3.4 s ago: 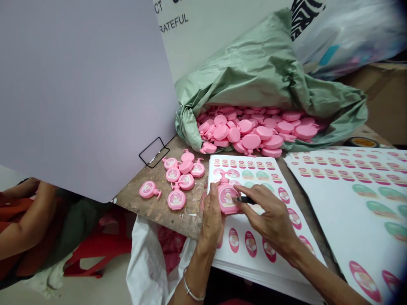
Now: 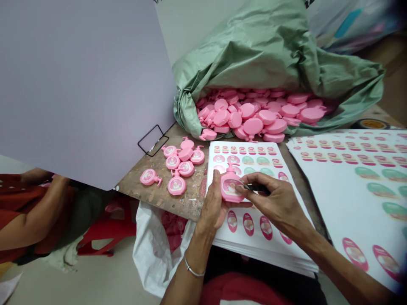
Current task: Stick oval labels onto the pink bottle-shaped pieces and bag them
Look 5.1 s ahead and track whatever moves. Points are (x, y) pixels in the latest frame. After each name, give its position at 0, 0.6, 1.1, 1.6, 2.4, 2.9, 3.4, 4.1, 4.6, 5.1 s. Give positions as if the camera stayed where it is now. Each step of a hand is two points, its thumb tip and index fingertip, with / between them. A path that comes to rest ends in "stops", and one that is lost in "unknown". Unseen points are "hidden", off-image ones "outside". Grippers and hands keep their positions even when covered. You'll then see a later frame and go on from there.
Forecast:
black tweezers: (256, 187) (286, 171) (267, 160) (225, 171) (170, 186) (161, 200) (285, 167) (264, 124) (259, 181) (242, 178)
pink bottle-shaped piece: (232, 187) (230, 185) (196, 189) (151, 159) (130, 208) hidden hidden hidden hidden hidden
bunch of labelled pink bottle-shaped pieces: (178, 166) (178, 166) (178, 166) (172, 166) (161, 216) (168, 245) hidden hidden hidden hidden
pink bottle-shaped piece: hidden hidden hidden hidden hidden hidden hidden (252, 125) (247, 186) (212, 165)
pink oval label: (233, 187) (230, 185) (196, 189) (151, 158) hidden hidden hidden hidden hidden hidden
left hand: (220, 171)/(235, 171) (239, 182)/(236, 174) (201, 183)/(200, 184) (150, 152)/(153, 150) (122, 191)/(144, 191) (138, 222)/(149, 224) (207, 186)/(203, 177) (214, 171)/(214, 165) (254, 193)/(250, 185) (218, 158)/(215, 156)
right hand: (237, 185)/(240, 187) (262, 169)/(269, 148) (252, 162)/(252, 158) (192, 149)/(187, 143) (164, 183)/(162, 183) (150, 202)/(149, 207) (281, 170)/(276, 167) (256, 122)/(260, 127) (257, 189)/(250, 185) (239, 177)/(238, 179)

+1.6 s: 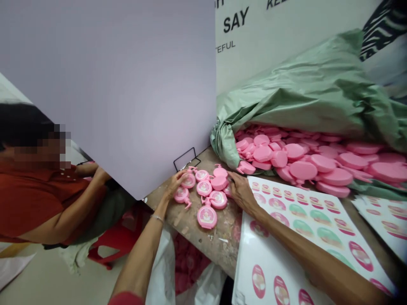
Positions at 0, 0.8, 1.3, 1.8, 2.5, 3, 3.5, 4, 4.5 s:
black tweezers: (274, 217) (203, 214) (196, 229) (366, 237) (322, 170) (331, 248) (296, 233) (303, 222) (298, 221)
pink bottle-shaped piece: (188, 180) (160, 226) hidden hidden hidden hidden hidden hidden hidden
bunch of labelled pink bottle-shaped pieces: (205, 191) (188, 247) (190, 289) hidden hidden hidden hidden hidden hidden
pink bottle-shaped piece: hidden hidden hidden hidden (304, 167) (309, 248) (258, 204) stops
sheet of oval labels: (300, 237) (300, 237) (300, 237) (297, 264) (301, 254) stops
left hand: (189, 172)/(191, 171) (157, 205)/(175, 211) (163, 245)/(172, 251) (247, 228)/(240, 214) (253, 211)/(252, 203) (322, 263)/(312, 247) (267, 199)/(261, 195) (262, 186)/(266, 189) (260, 196)/(258, 191)
right hand: (232, 180)/(226, 172) (199, 209)/(195, 208) (186, 228)/(181, 232) (360, 239)/(349, 233) (311, 166)/(314, 172) (330, 259)/(316, 249) (292, 230)/(289, 231) (293, 218)/(290, 218) (292, 215)/(288, 218)

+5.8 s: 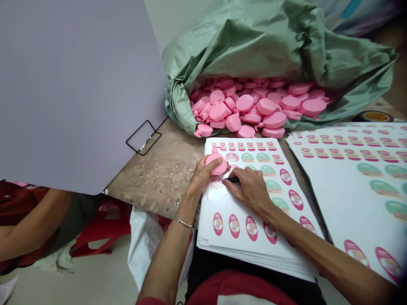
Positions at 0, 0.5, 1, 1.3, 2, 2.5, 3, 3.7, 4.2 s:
black tweezers: (233, 180) (254, 166) (255, 172) (254, 171) (253, 172) (253, 165) (271, 134) (246, 171) (266, 163)
pink bottle-shaped piece: (216, 164) (221, 167) (228, 176) (227, 175) (226, 176) (226, 177) (189, 171) (182, 160) (182, 160)
pink bottle-shaped piece: (247, 131) (247, 131) (247, 131) (247, 131) (247, 131) (247, 131) (247, 131) (235, 175) (221, 177)
pink oval label: (218, 182) (231, 170) (230, 175) (228, 174) (227, 175) (226, 176) (189, 171) (182, 159) (182, 159)
left hand: (224, 158)/(221, 157) (212, 151)/(225, 155) (211, 156)/(234, 162) (211, 157)/(234, 162) (209, 156)/(231, 159) (238, 176)/(227, 163) (192, 162)/(192, 170) (225, 151)/(244, 164) (231, 172)/(233, 169)
right hand: (226, 180)/(231, 180) (244, 168)/(240, 162) (242, 172)/(238, 169) (242, 172)/(237, 168) (241, 173)/(237, 167) (245, 165)/(247, 151) (255, 140)/(263, 133) (252, 182)/(235, 161) (271, 162)/(261, 169)

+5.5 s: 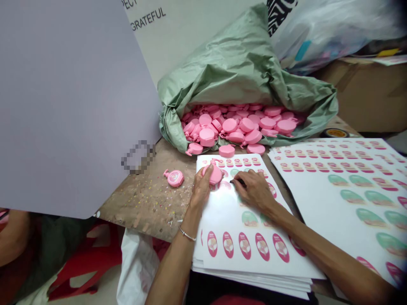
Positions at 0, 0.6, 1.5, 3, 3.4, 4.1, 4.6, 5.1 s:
black tweezers: (238, 181) (240, 182) (247, 184) (242, 191) (242, 190) (233, 148) (219, 192) (220, 192)
pink bottle-shaped piece: (212, 175) (212, 175) (216, 188) (217, 193) (217, 193) (177, 192) stops
pink bottle-shaped piece: (226, 150) (226, 150) (226, 150) (226, 150) (226, 150) (226, 150) (210, 180) (205, 178)
pink oval label: (225, 186) (225, 186) (224, 187) (218, 192) (219, 193) (177, 191) stops
left hand: (213, 165)/(216, 168) (212, 165)/(214, 166) (202, 175)/(218, 174) (200, 179)/(218, 176) (204, 180)/(220, 178) (182, 186)/(178, 185) (205, 167)/(212, 171) (209, 171)/(210, 170)
right hand: (235, 181)/(236, 182) (234, 182)/(236, 184) (235, 186)/(231, 181) (229, 192)/(228, 187) (229, 191)/(227, 187) (226, 156)/(233, 147) (217, 188)/(215, 178) (219, 191)/(220, 194)

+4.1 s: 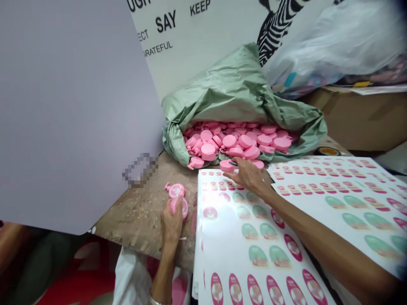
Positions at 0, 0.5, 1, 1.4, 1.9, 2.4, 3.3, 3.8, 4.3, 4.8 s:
black tweezers: (233, 164) (222, 208) (222, 208) (222, 208) (238, 194) (235, 199) (236, 199) (236, 179) (244, 190) (254, 204)
pink bottle-shaped piece: (227, 165) (213, 195) (208, 192) (209, 192) (214, 198) (218, 204) (219, 203) (217, 213) (184, 196) (184, 198)
pink bottle-shaped piece: (257, 164) (257, 164) (257, 164) (257, 164) (257, 164) (257, 164) (257, 164) (257, 164) (256, 161) (241, 205)
pink oval label: (210, 213) (210, 213) (210, 213) (210, 213) (218, 197) (219, 204) (219, 203) (217, 212) hidden hidden
left hand: (185, 201)/(180, 200) (208, 183)/(215, 186) (211, 186)/(212, 185) (211, 186)/(212, 184) (206, 185)/(217, 186) (207, 186)/(225, 190) (205, 185)/(225, 190) (225, 215)/(221, 203) (191, 193)/(188, 186) (241, 196)/(243, 194)
right hand: (227, 171)/(233, 163) (220, 203)/(218, 193) (221, 207)/(222, 210) (216, 209)/(221, 209) (228, 194)/(226, 192) (228, 200)/(227, 196) (229, 200)/(228, 197) (227, 190)/(234, 171) (252, 161)/(264, 163) (245, 211)/(248, 190)

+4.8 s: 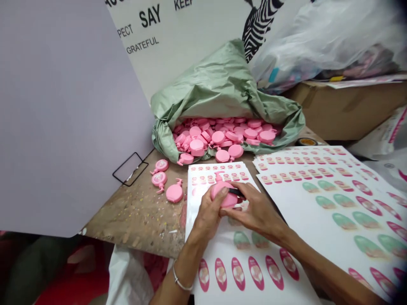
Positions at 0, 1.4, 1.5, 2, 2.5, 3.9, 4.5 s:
black tweezers: (236, 192) (224, 187) (224, 188) (223, 183) (231, 179) (221, 183) (215, 174)
pink bottle-shaped piece: (224, 194) (202, 183) (201, 183) (199, 182) (199, 183) (202, 189) (203, 201)
pink oval label: (212, 190) (212, 190) (212, 190) (212, 189) (213, 182) (203, 188) (203, 199)
left hand: (223, 186)/(226, 184) (199, 174)/(203, 177) (199, 174)/(203, 177) (197, 174)/(199, 174) (197, 172)/(201, 172) (188, 175)/(205, 175) (215, 202)/(208, 189)
right hand: (228, 199)/(232, 180) (221, 186)/(222, 189) (221, 186)/(223, 189) (217, 185)/(221, 184) (217, 180)/(220, 179) (210, 184)/(211, 182) (204, 185)/(210, 165)

